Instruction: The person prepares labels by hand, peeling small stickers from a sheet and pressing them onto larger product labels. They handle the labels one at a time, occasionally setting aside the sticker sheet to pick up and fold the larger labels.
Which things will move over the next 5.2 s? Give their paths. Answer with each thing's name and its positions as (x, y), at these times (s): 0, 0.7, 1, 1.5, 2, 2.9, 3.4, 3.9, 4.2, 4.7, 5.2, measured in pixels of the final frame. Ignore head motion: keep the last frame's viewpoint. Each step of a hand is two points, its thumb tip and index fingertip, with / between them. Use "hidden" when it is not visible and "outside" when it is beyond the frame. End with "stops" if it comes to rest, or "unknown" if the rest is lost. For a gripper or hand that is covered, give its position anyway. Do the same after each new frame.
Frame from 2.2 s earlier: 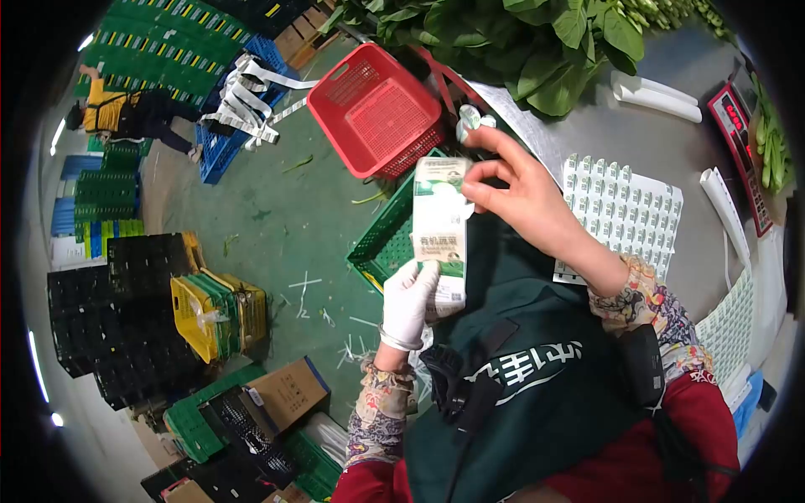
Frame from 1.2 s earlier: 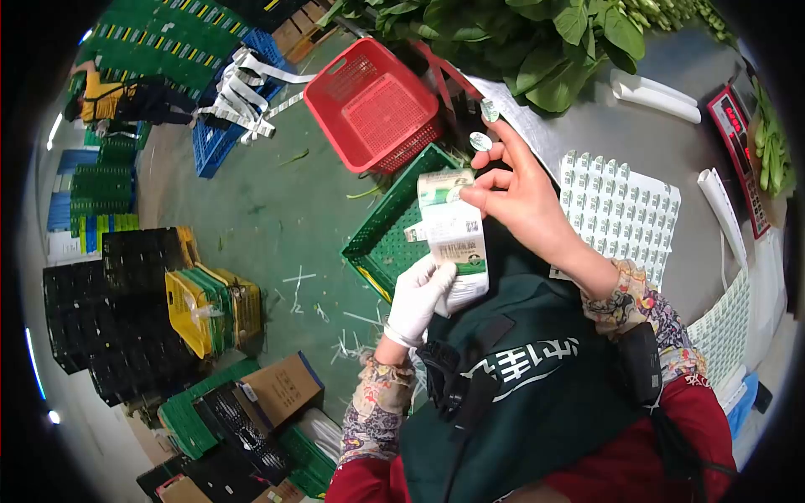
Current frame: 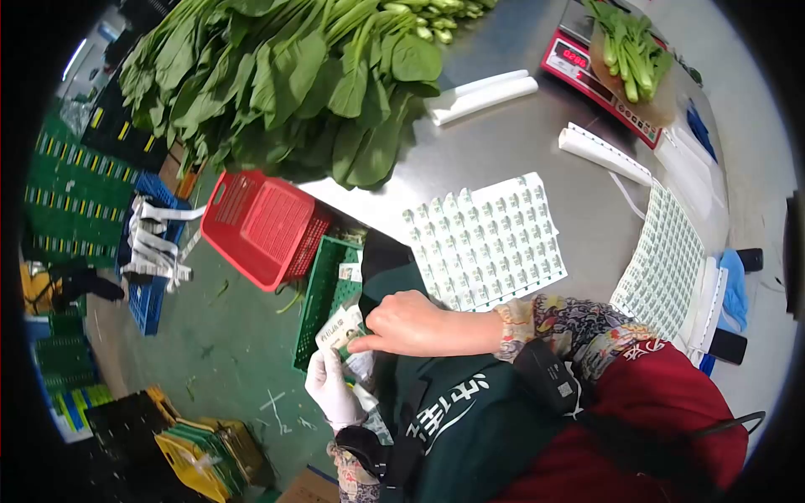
strip of green and white product labels: (340, 332) (371, 254) (371, 254) (371, 254) (371, 254) (371, 254) (371, 254) (371, 254) (371, 254) (332, 350) (304, 345)
white sheet of small green stickers: (485, 245) (480, 257) (475, 267) (488, 267) (485, 268) (499, 278) (510, 283) (508, 273) (504, 266) (492, 251) (492, 251)
bunch of small round stickers: hidden hidden hidden hidden hidden hidden hidden (474, 157) (486, 150) (303, 287) (286, 268)
left hand: (328, 351)/(338, 348) (367, 283)/(331, 262) (390, 257)/(378, 232) (408, 252)/(408, 242) (411, 247)/(413, 247) (429, 246)/(433, 250) (441, 235)/(445, 261) (440, 242)/(446, 252) (419, 234)/(429, 238) (253, 332)/(269, 290) (306, 353)/(322, 349)
right hand: (363, 346)/(385, 332) (535, 197)/(527, 188) (537, 211)/(527, 202) (539, 209)/(532, 202) (542, 203)/(540, 195) (439, 233)/(406, 224) (472, 214)/(437, 202) (499, 204)/(480, 138) (524, 204)/(493, 135) (359, 321)/(297, 318) (318, 309)/(287, 291)

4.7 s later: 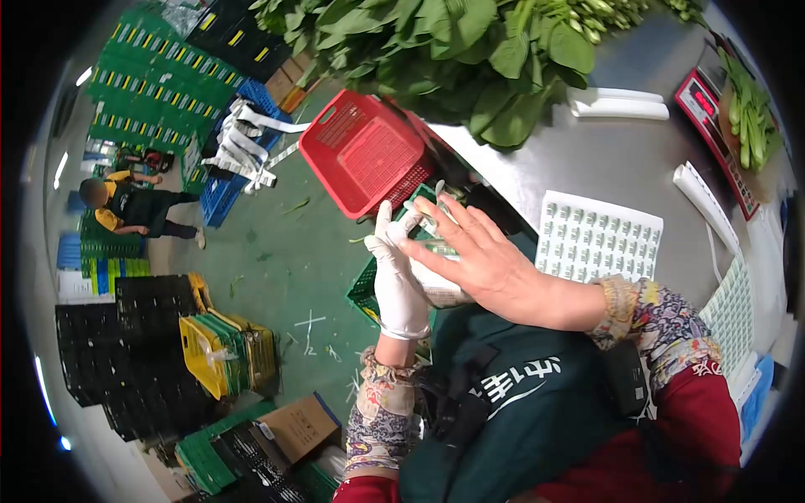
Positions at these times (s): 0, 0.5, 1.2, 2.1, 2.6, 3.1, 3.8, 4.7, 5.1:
strip of green and white product labels: (438, 279) (401, 268) (406, 274) (423, 232) (418, 275) (383, 284) (383, 292) (395, 277) (392, 291)
bunch of small round stickers: (428, 211) (412, 190) (419, 198) (454, 111) (431, 147) (415, 161) (391, 195) (406, 197) (382, 239)
left hand: (362, 238)/(383, 206) (395, 279)/(410, 280) (402, 267)/(415, 259) (376, 314)/(373, 291) (409, 281)/(370, 230) (315, 314)/(286, 268) (381, 292)/(393, 288) (406, 292)/(406, 271) (391, 276)/(403, 270)
right hand: (466, 262)/(414, 238) (429, 239)/(406, 211) (427, 264)/(408, 189) (455, 160)/(464, 88) (435, 190)/(433, 131) (422, 210)/(409, 157) (408, 245)/(401, 169) (418, 247)/(417, 167) (414, 296)/(396, 237)

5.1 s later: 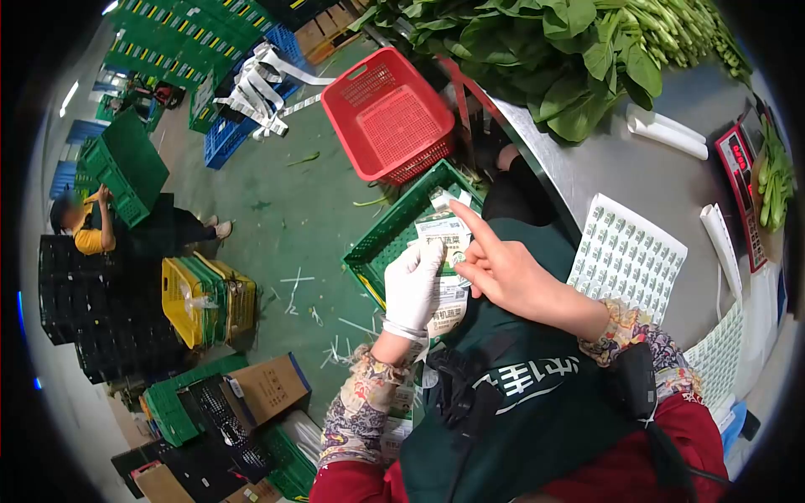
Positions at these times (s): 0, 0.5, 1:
left hand: (435, 245)/(446, 241) (434, 245)/(440, 244) (422, 236)/(434, 224)

